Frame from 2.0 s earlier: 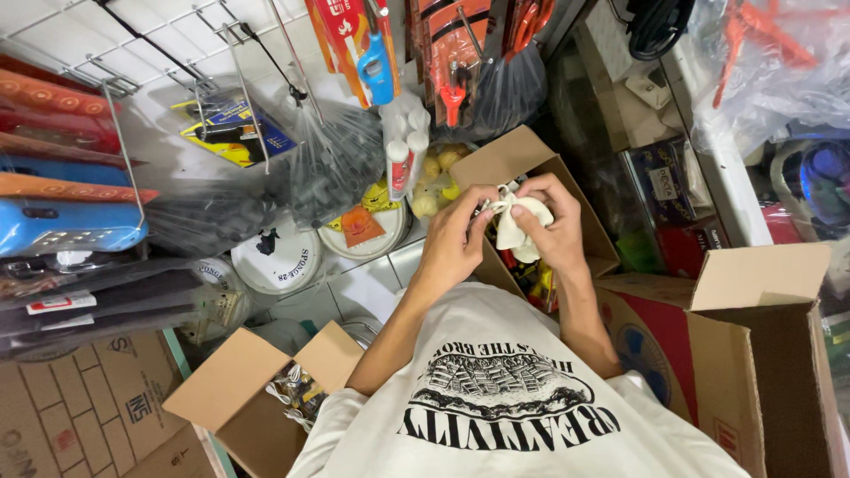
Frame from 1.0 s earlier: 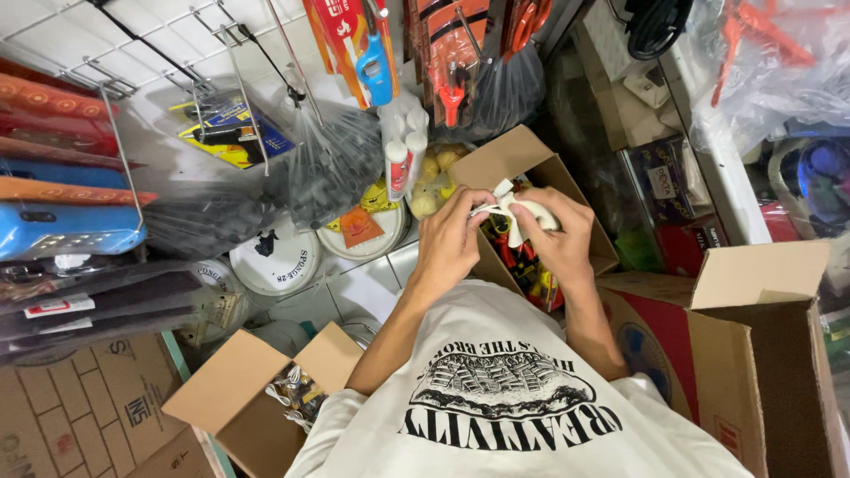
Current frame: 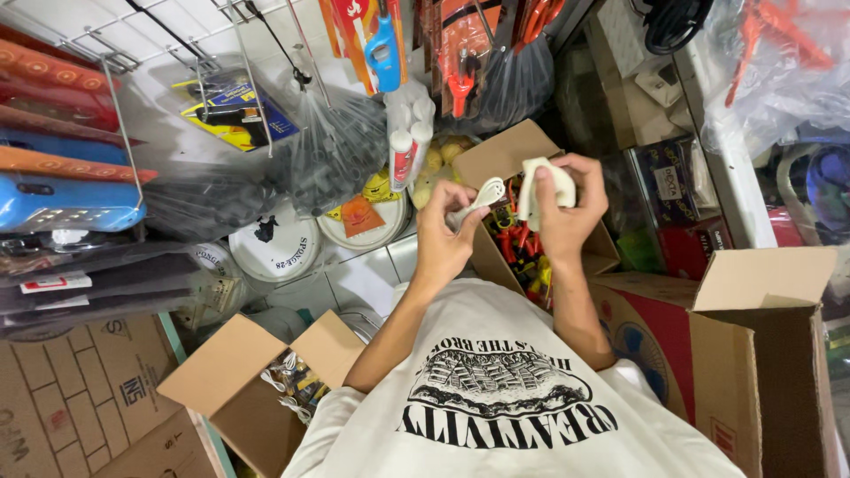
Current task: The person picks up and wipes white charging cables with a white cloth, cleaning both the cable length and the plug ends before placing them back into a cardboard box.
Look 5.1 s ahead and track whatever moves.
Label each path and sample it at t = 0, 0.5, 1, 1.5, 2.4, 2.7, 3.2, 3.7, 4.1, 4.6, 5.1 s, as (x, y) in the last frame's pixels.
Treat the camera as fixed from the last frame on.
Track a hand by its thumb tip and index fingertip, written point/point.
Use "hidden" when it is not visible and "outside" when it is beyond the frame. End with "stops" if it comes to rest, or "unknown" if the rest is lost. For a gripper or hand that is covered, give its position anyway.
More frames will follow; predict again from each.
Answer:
white cloth: (545, 187) (500, 219) (507, 211) (516, 199) (494, 220) (522, 214) (516, 210) (514, 233) (508, 247) (484, 244) (553, 195)
coiled white power cable: (479, 198) (455, 190) (462, 199) (476, 206) (453, 197) (456, 194) (484, 207) (469, 207) (473, 218) (487, 202) (481, 201)
left hand: (485, 208)/(469, 198) (464, 192)/(450, 184) (471, 196)/(454, 195) (486, 204)/(471, 207) (464, 193)/(450, 190) (459, 195)/(444, 194) (485, 214)/(471, 215) (466, 203)/(442, 183) (485, 215)/(469, 188) (479, 208)/(486, 213) (477, 195)/(483, 201)
right hand: (540, 170)/(555, 165) (485, 214)/(500, 199) (495, 202)/(502, 183) (511, 188)/(511, 168) (488, 206)/(491, 208) (553, 174)/(521, 159) (500, 189)/(502, 180) (526, 201)/(507, 210) (510, 240)/(488, 222) (468, 249)/(467, 243) (530, 179)/(538, 163)

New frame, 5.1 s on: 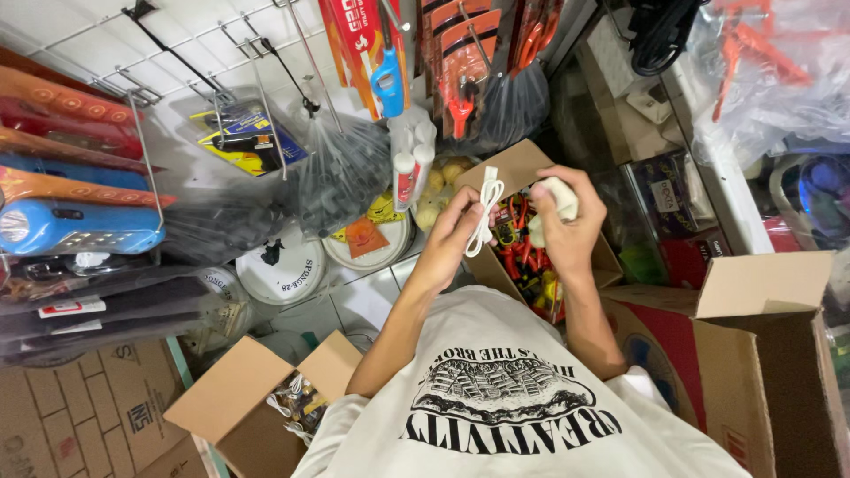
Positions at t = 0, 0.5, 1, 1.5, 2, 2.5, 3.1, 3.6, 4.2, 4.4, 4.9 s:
white cloth: (555, 206) (524, 208) (549, 213) (529, 221) (566, 95) (541, 68) (529, 48) outside (490, 9) (479, 103) (381, 262)
coiled white power cable: (485, 212) (511, 186) (513, 190) (515, 181) (596, 42) (552, 0) outside outside outside outside hidden
left hand: (480, 206)/(487, 213) (498, 204)/(499, 193) (469, 193)/(481, 185) (481, 165)/(505, 147) (531, 104)/(531, 51) (512, 80)/(504, 24) (511, 58)/outside (496, 37)/outside (470, 77)/(451, 12) (446, 141)/(431, 95) (370, 299)/(356, 279)
right hand: (532, 191)/(540, 176) (512, 193)/(515, 182) (591, 185)/(574, 163) (503, 206)/(495, 193) (554, 64)/(546, 47) (514, 50)/(512, 38) (505, 25)/(496, 16) outside outside (475, 92)/(479, 63) (377, 260)/(367, 241)

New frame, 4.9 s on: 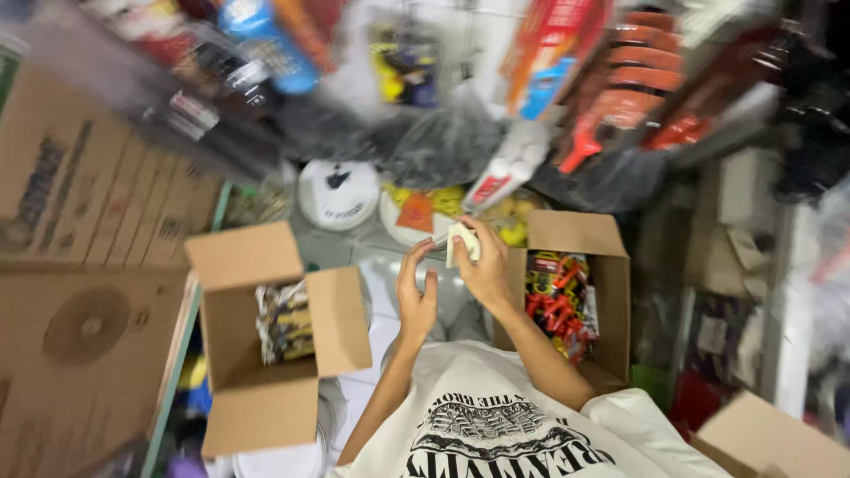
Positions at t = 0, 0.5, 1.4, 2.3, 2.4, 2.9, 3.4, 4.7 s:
white cloth: (462, 243) (325, 323) (198, 408) (285, 324) (290, 323) (290, 324) (228, 366) (332, 469)
bunch of coiled white power cables: hidden (283, 307) (283, 307) (276, 317) (280, 316) (284, 317) (256, 326) (338, 389)
left hand: (432, 270)/(430, 246) (320, 331)/(319, 321) (104, 451)/(112, 441) (231, 330)/(226, 318) (235, 332)/(231, 316) (235, 330)/(239, 323) (197, 340)/(191, 328) (296, 437)/(304, 427)
right hand: (459, 240)/(461, 219) (330, 329)/(324, 305) (198, 399)/(193, 393) (255, 332)/(260, 315) (259, 329)/(267, 317) (258, 325)/(265, 318) (198, 350)/(206, 341) (337, 455)/(342, 441)

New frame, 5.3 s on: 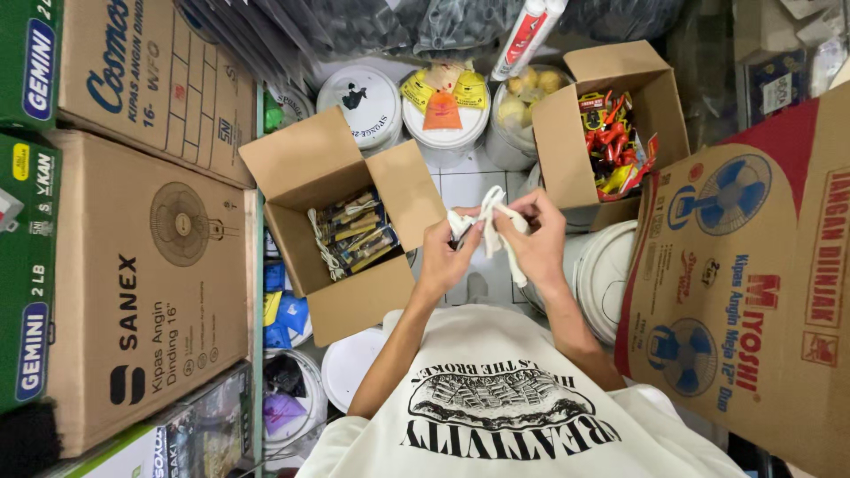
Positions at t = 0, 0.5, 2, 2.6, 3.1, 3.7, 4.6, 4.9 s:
white cloth: (509, 236) (496, 224) (487, 234) (489, 217) (486, 212) (460, 237) (480, 230) (490, 224)
bunch of coiled white power cables: (478, 220) (465, 218) (448, 224) (455, 227) (445, 228) (421, 221) (442, 218) (454, 208)
left hand: (481, 226)/(485, 214) (472, 226)/(472, 213) (454, 235)/(451, 235) (463, 237)/(463, 226) (458, 232)/(462, 230) (444, 226)/(439, 225) (459, 226)/(458, 220) (469, 214)/(469, 212)
right hand: (497, 212)/(512, 211) (484, 216)/(495, 208) (479, 240)/(480, 236) (473, 211)/(490, 207) (480, 222)/(494, 208) (453, 249)/(458, 223) (463, 238)/(468, 220) (475, 223)/(489, 223)

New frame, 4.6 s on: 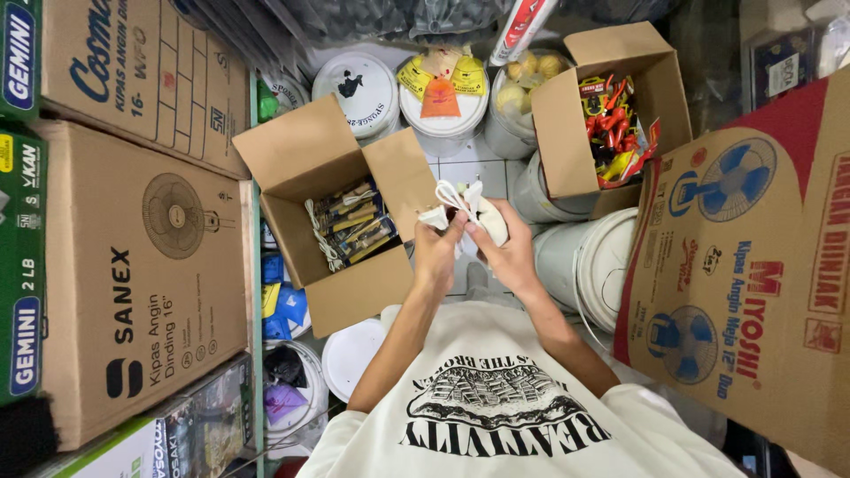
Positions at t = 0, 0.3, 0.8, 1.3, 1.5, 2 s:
white cloth: (486, 218) (497, 211) (564, 188) (601, 187) (642, 139) (651, 45)
bunch of coiled white power cables: (448, 206) (458, 196) (497, 171) (537, 112) (563, 101) (630, 8)
left hand: (465, 213)/(464, 207) (474, 201)/(474, 199) (509, 167)/(502, 159) (543, 102)/(542, 98) (572, 94)/(571, 96) outside/(645, 2)
right hand: (469, 226)/(473, 207) (481, 210)/(495, 210) (592, 165)/(553, 172) (615, 149)/(591, 178) (646, 120)/(627, 119) (641, 29)/outside

